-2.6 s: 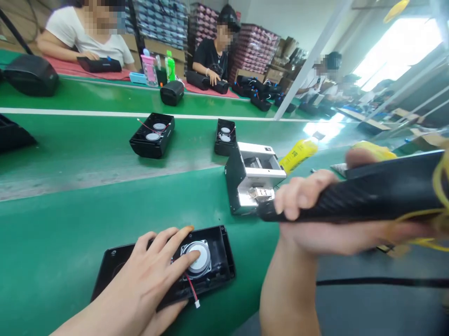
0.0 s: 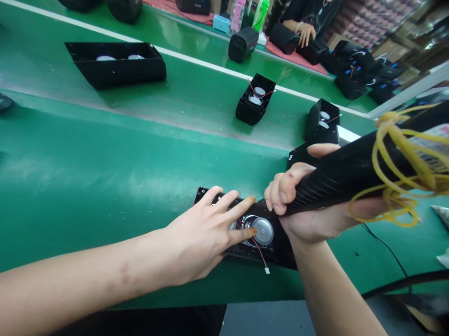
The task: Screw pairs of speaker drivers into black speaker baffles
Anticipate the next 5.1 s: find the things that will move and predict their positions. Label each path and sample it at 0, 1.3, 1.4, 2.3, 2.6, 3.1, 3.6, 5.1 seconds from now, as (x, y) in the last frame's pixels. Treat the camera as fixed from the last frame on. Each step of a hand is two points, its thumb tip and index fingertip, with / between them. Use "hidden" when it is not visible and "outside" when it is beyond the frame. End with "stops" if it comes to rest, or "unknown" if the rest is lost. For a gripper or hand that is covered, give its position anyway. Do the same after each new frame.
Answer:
black electric screwdriver with yellow cord: (358, 170) outside outside hidden hidden outside outside (383, 148)
black speaker baffle with two drivers: (244, 231) (240, 228) (231, 228) (246, 231) (248, 232) (243, 231) (244, 232) (246, 234)
left hand: (228, 247)/(257, 229) (213, 238)/(227, 224) (210, 242)/(227, 222) (211, 233)/(239, 224) (212, 235)/(240, 224) (207, 234)/(237, 222) (207, 236)/(236, 223) (217, 242)/(236, 228)

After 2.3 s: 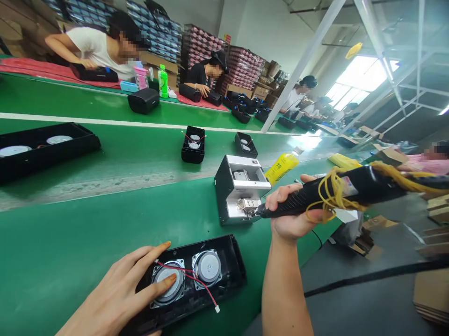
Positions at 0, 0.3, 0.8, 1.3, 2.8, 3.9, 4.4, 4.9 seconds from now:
black electric screwdriver with yellow cord: (337, 190) (346, 187) (325, 181) (326, 179) (198, 196) (183, 199) (318, 190) (321, 176)
left hand: (147, 310)/(172, 280) (148, 312)/(173, 278) (145, 314)/(172, 277) (146, 316)/(173, 279) (153, 320)/(172, 285) (149, 317)/(173, 281) (145, 311)/(172, 279) (154, 306)/(178, 278)
right hand: (331, 208)/(303, 181) (345, 203)/(308, 176) (328, 194)/(295, 174) (335, 193)/(297, 172) (200, 222)/(179, 189) (183, 245)/(166, 231) (321, 209)/(280, 167) (325, 184)/(290, 177)

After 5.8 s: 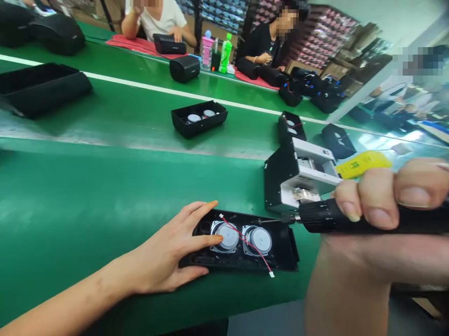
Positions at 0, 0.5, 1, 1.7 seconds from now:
black electric screwdriver with yellow cord: (360, 168) (274, 162) (251, 163) (256, 157)

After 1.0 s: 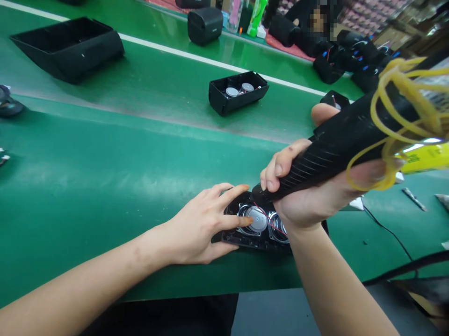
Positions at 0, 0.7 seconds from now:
black electric screwdriver with yellow cord: (351, 135) (357, 127)

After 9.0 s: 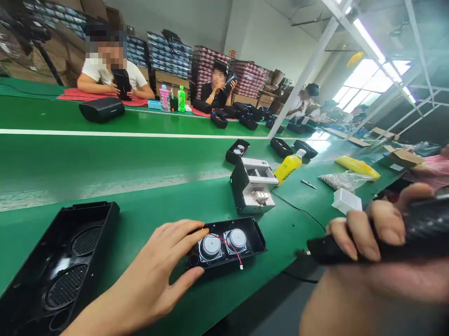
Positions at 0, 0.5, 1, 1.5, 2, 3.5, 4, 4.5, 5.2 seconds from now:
black electric screwdriver with yellow cord: (400, 233) (329, 170) (314, 163) (311, 166) (309, 171) (257, 204) (264, 216) (287, 203) (305, 174)
black speaker baffle with two drivers: (224, 245) (218, 239) (222, 225) (214, 231) (211, 234) (205, 238) (205, 238) (205, 238) (210, 233)
left hand: (195, 266)/(208, 238) (193, 261)/(208, 228) (216, 256)/(222, 220) (222, 255)/(225, 228) (221, 273)/(226, 237) (217, 258)/(223, 237) (219, 256)/(222, 238) (210, 262)/(218, 234) (213, 256)/(220, 234)
right hand: outside/(410, 197) (337, 175)/(308, 167) (317, 172)/(298, 159) (316, 172)/(295, 160) (322, 174)/(296, 160) (272, 202)/(251, 194) (274, 226)/(249, 208) (303, 201)/(285, 180) (316, 174)/(297, 163)

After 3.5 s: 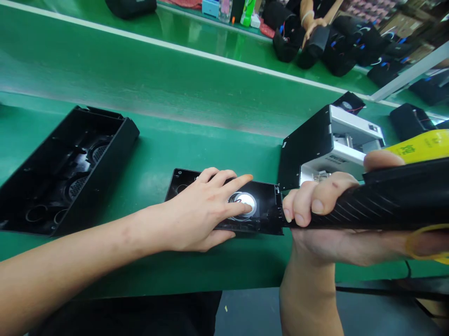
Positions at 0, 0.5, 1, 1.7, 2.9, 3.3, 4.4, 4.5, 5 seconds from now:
black electric screwdriver with yellow cord: (386, 201) (414, 244) outside outside (417, 198) (342, 205) hidden hidden hidden
black speaker baffle with two drivers: (224, 203) (224, 204) (223, 203) (234, 201) (229, 201) (229, 203) (230, 205) (230, 203) (246, 205)
left hand: (231, 230)/(247, 210) (235, 230)/(245, 210) (221, 229)/(243, 204) (227, 224)/(245, 205) (225, 228)/(244, 201) (225, 229)/(243, 201) (225, 229)/(240, 204) (224, 227)/(241, 203) (225, 222)/(241, 203)

